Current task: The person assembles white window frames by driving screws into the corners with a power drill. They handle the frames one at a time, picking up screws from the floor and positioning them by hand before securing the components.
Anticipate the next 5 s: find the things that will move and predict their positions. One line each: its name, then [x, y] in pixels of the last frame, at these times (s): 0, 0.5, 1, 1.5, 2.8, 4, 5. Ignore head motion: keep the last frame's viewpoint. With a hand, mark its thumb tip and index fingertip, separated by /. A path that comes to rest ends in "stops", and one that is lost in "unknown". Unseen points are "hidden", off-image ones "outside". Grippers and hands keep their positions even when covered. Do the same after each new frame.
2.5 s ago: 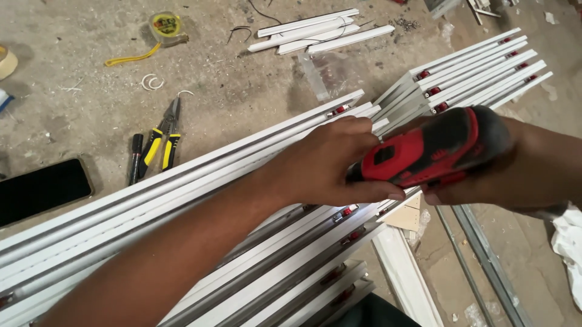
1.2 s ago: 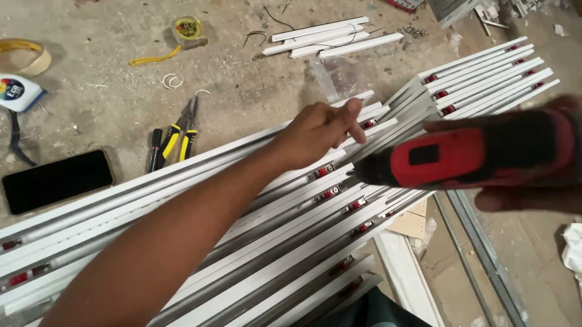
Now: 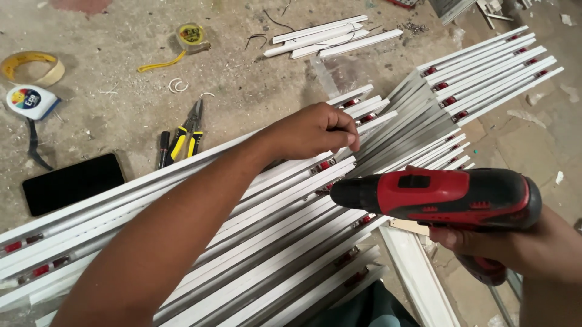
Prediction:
red and black cordless drill: [450, 200] [427, 201] [457, 205] [493, 218] [479, 231] [473, 197] [466, 189]
small metal screw: hidden hidden hidden [351, 169] [370, 149] [359, 183] hidden
left hand: [354, 138]/[354, 147] [355, 140]/[356, 149] [357, 134]/[352, 158] [352, 189]/[351, 178] [365, 135]/[367, 148] [349, 184]/[362, 182] [350, 184]/[358, 181]
right hand: [437, 238]/[437, 208] [420, 235]/[423, 215] [448, 244]/[448, 212] [481, 254]/[479, 207] [459, 251]/[469, 204] [454, 233]/[457, 199] [458, 229]/[459, 197]

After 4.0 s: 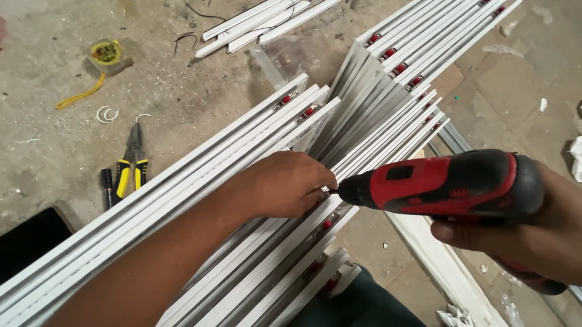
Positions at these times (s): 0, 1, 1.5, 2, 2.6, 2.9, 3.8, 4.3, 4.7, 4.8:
red and black cordless drill: [450, 188] [443, 178] [434, 160] [428, 147] [411, 150] [406, 155] [460, 124] [484, 260] [484, 278] [484, 279]
left hand: [316, 195]/[331, 188] [317, 194]/[327, 188] [337, 173]/[345, 166] [403, 212]/[369, 165] [398, 200]/[366, 155] [400, 201]/[367, 159] [321, 126]/[325, 113] [338, 129]/[345, 129] [371, 172]/[368, 179] [371, 172]/[368, 179]
right hand: [435, 233]/[434, 190] [439, 225]/[437, 187] [424, 208]/[413, 165] [418, 195]/[385, 120] [406, 196]/[373, 131] [403, 204]/[371, 149] [450, 208]/[448, 152] [461, 278]/[467, 230] [471, 295]/[467, 250] [470, 295]/[465, 252]

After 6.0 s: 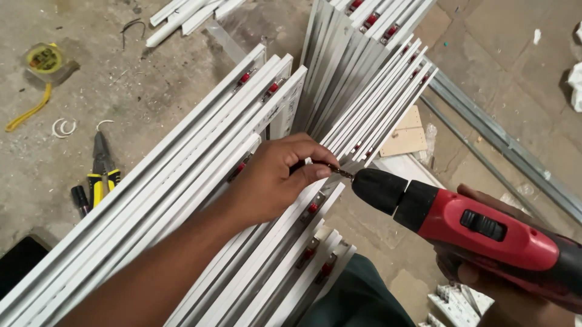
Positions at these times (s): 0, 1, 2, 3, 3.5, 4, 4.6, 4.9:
red and black cordless drill: [477, 232] [470, 168] [458, 164] [401, 150] [398, 159] [390, 160] [453, 144] [483, 214]
small metal screw: [333, 168] [323, 187] hidden hidden hidden hidden hidden hidden
left hand: [331, 169]/[335, 168] [317, 190]/[333, 182] [321, 189]/[328, 183] [363, 222]/[356, 150] [364, 222]/[351, 157] [295, 141]/[302, 125] [303, 131]/[306, 124] [302, 148]/[313, 135]
right hand: [460, 267]/[477, 199] [458, 217]/[450, 165] [451, 210]/[436, 160] [410, 208]/[365, 129] [401, 215]/[355, 147] [412, 213]/[426, 178] [455, 209]/[419, 135] [462, 259]/[452, 184]

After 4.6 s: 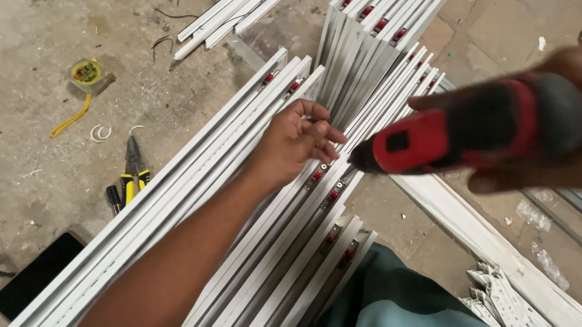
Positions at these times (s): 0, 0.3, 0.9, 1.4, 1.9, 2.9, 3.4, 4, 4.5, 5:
red and black cordless drill: [464, 132] [494, 191] [480, 210] [473, 211] [487, 222] [455, 223] [445, 224] [443, 240] [429, 177] [424, 159]
small metal screw: hidden [329, 158] [351, 169] [350, 175] [342, 188] hidden hidden hidden hidden hidden
left hand: [324, 125]/[326, 120] [323, 140]/[333, 129] [342, 170]/[361, 160] [338, 175]/[358, 172] [336, 194]/[345, 194] [330, 214]/[340, 213] [332, 212]/[342, 207] [360, 265]/[406, 166] [385, 252]/[409, 155] [375, 235]/[388, 199]
right hand: [468, 191]/[432, 126] [476, 232]/[464, 166] [477, 239]/[470, 201] [473, 241]/[469, 201] [483, 255]/[464, 205] [452, 267]/[425, 222] [443, 269]/[415, 217] [431, 276]/[407, 188] [421, 234]/[419, 169] [422, 213]/[425, 165]

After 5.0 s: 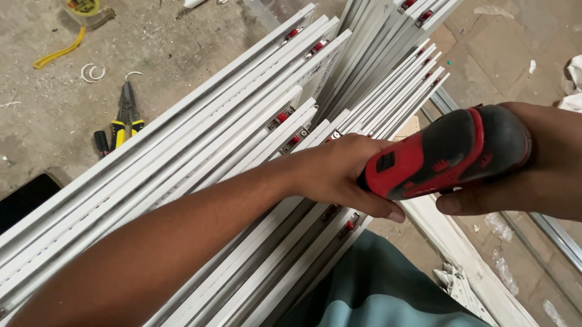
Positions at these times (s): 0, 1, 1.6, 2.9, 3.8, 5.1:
red and black cordless drill: [447, 153] [455, 174] [432, 158] [537, 133] hidden outside
left hand: [396, 223]/[411, 188] [392, 231]/[394, 197] [386, 225]/[397, 130] [353, 159]/[387, 131] [354, 126]/[350, 105] outside
right hand: [440, 206]/[446, 159] [443, 222]/[402, 152] [433, 211]/[383, 148] [507, 213]/[458, 128] unknown

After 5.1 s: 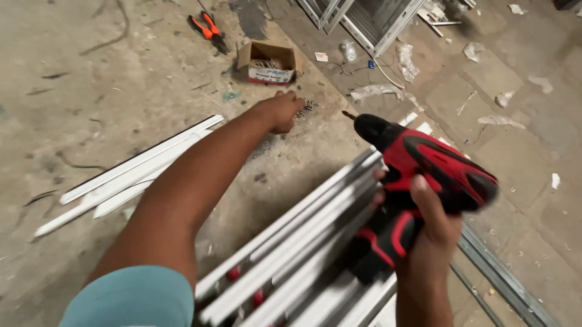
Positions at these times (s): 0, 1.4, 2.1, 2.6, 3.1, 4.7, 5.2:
red and black cordless drill: [423, 182] [433, 168] [429, 170] [409, 174] [422, 156] hidden hidden
handful of small metal screws: [306, 107] [274, 97] [255, 84] [246, 77] [190, 293] hidden outside
left hand: [290, 120]/[301, 104] [277, 84]/[278, 85] [250, 66]/[251, 75] [243, 55]/[244, 60] [215, 255]/[222, 261] outside outside
right hand: [419, 176]/[413, 148] [429, 166]/[416, 144] [429, 167]/[415, 148] [403, 170]/[395, 157] [416, 150]/[416, 139] unknown

